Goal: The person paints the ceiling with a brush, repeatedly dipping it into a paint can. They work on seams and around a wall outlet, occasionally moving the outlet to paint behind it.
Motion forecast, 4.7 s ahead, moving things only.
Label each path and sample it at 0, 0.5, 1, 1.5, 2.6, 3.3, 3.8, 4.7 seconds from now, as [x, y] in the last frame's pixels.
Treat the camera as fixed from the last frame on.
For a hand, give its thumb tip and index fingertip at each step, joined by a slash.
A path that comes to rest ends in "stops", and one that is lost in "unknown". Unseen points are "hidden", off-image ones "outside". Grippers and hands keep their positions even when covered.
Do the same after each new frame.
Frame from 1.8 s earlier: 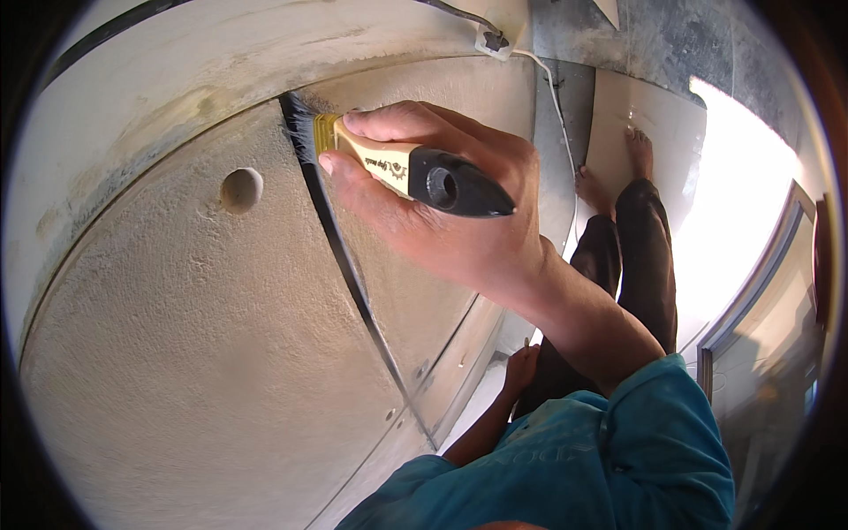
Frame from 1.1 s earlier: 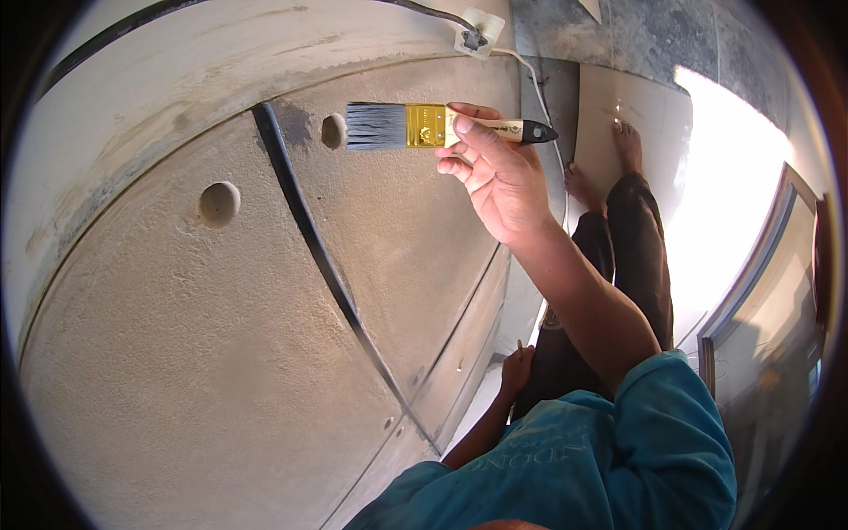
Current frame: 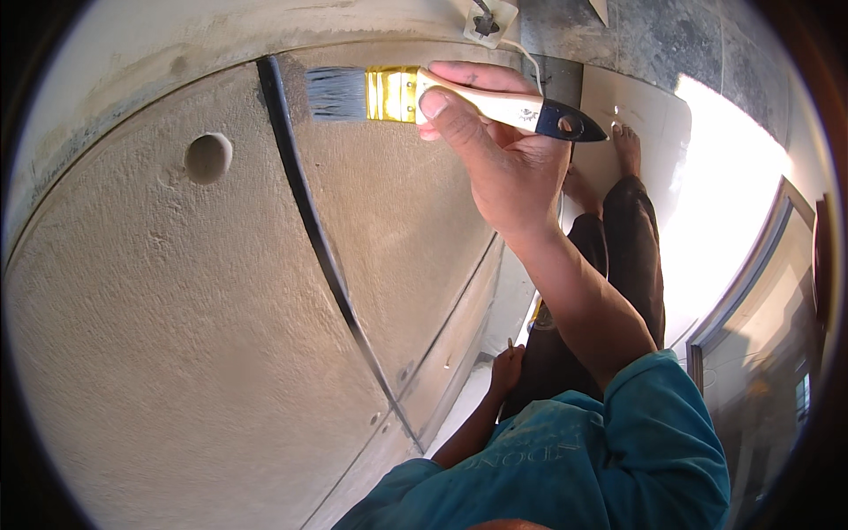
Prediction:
wide paintbrush with black-tipped handle: [431, 97] [365, 122] [316, 104] [459, 117] [485, 102] [425, 73] [365, 35] [422, 115]
thin small paintbrush: [510, 344] [512, 342] [512, 340] [510, 340] [545, 343] [554, 270] [514, 235] [520, 240]
left hand: [522, 349]/[519, 354] [524, 346]/[521, 352] [525, 344]/[520, 352] [522, 345]/[520, 352] [560, 360]/[554, 360] [560, 269]/[558, 277] [518, 232]/[527, 236] [523, 235]/[525, 234]
right hand: [424, 105]/[430, 66] [320, 147]/[340, 107] [285, 129]/[310, 124] [446, 116]/[450, 90] [491, 120]/[486, 99] [399, 90]/[373, 90] [359, 21]/[353, 12] [410, 121]/[398, 125]

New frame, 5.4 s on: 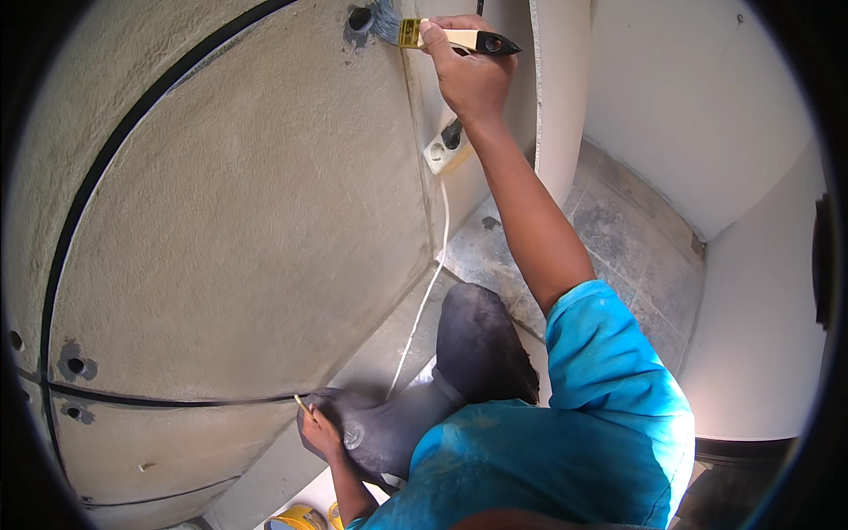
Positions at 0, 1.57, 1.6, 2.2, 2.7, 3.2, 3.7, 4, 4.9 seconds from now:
wide paintbrush with black-tipped handle: [437, 36] [453, 91] [454, 101] [444, 94] [448, 96] [443, 107] [450, 49] [446, 130] [413, 11]
right hand: [431, 20]/[440, 17] [440, 76]/[444, 76] [440, 89]/[445, 87] [432, 86]/[437, 90] [430, 88]/[438, 82] [433, 98]/[439, 96] [435, 36]/[439, 39] [427, 114]/[436, 124] [400, 15]/[413, 21]

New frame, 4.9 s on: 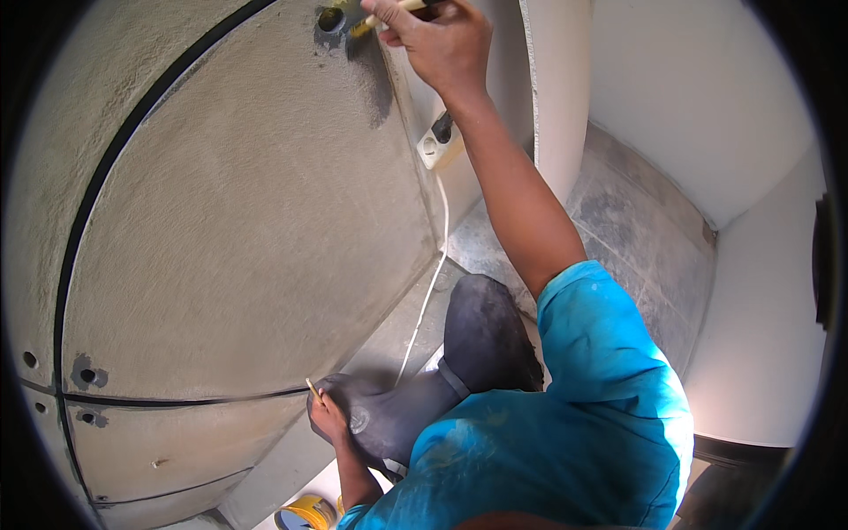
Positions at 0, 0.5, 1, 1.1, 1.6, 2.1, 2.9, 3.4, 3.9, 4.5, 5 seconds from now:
wide paintbrush with black-tipped handle: [391, 11] [340, 73] [398, 19] [383, 44] [357, 284] [347, 352] [296, 426] [303, 483] [317, 477] [319, 481] [296, 483]
thin small paintbrush: [314, 392] [315, 396] [301, 435] [311, 468] [363, 526] [350, 521] [361, 515] [390, 508] [399, 505] [402, 510] outside
yellow paint bucket: [306, 514] [306, 514] [306, 514] [306, 514] [306, 514] [302, 506] [313, 504] [334, 502] [338, 505] [341, 498] [343, 494]
left hand: [320, 392]/[327, 403] [320, 397]/[326, 405] [310, 431]/[323, 441] [304, 457]/[322, 461] [345, 516]/[351, 512] [331, 511]/[330, 507] [347, 497]/[348, 496] [377, 489]/[379, 489] [379, 488]/[386, 490] [394, 497]/[393, 494] outside
right hand: [377, 16]/[393, 20] [332, 72]/[334, 55] [390, 24]/[397, 14] [396, 44]/[404, 30] [353, 291]/[352, 281] [346, 358]/[345, 349] [297, 432]/[292, 422] [308, 489]/[304, 484] [323, 481]/[318, 476] [323, 487]/[321, 482] [293, 474]/[297, 479]

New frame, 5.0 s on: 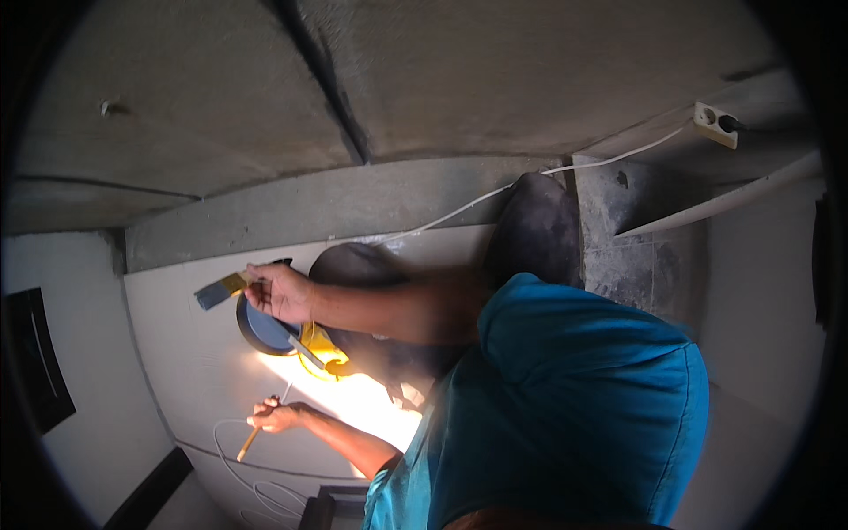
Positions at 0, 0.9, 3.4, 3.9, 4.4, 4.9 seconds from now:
wide paintbrush with black-tipped handle: [244, 280] [778, 87] hidden hidden hidden hidden

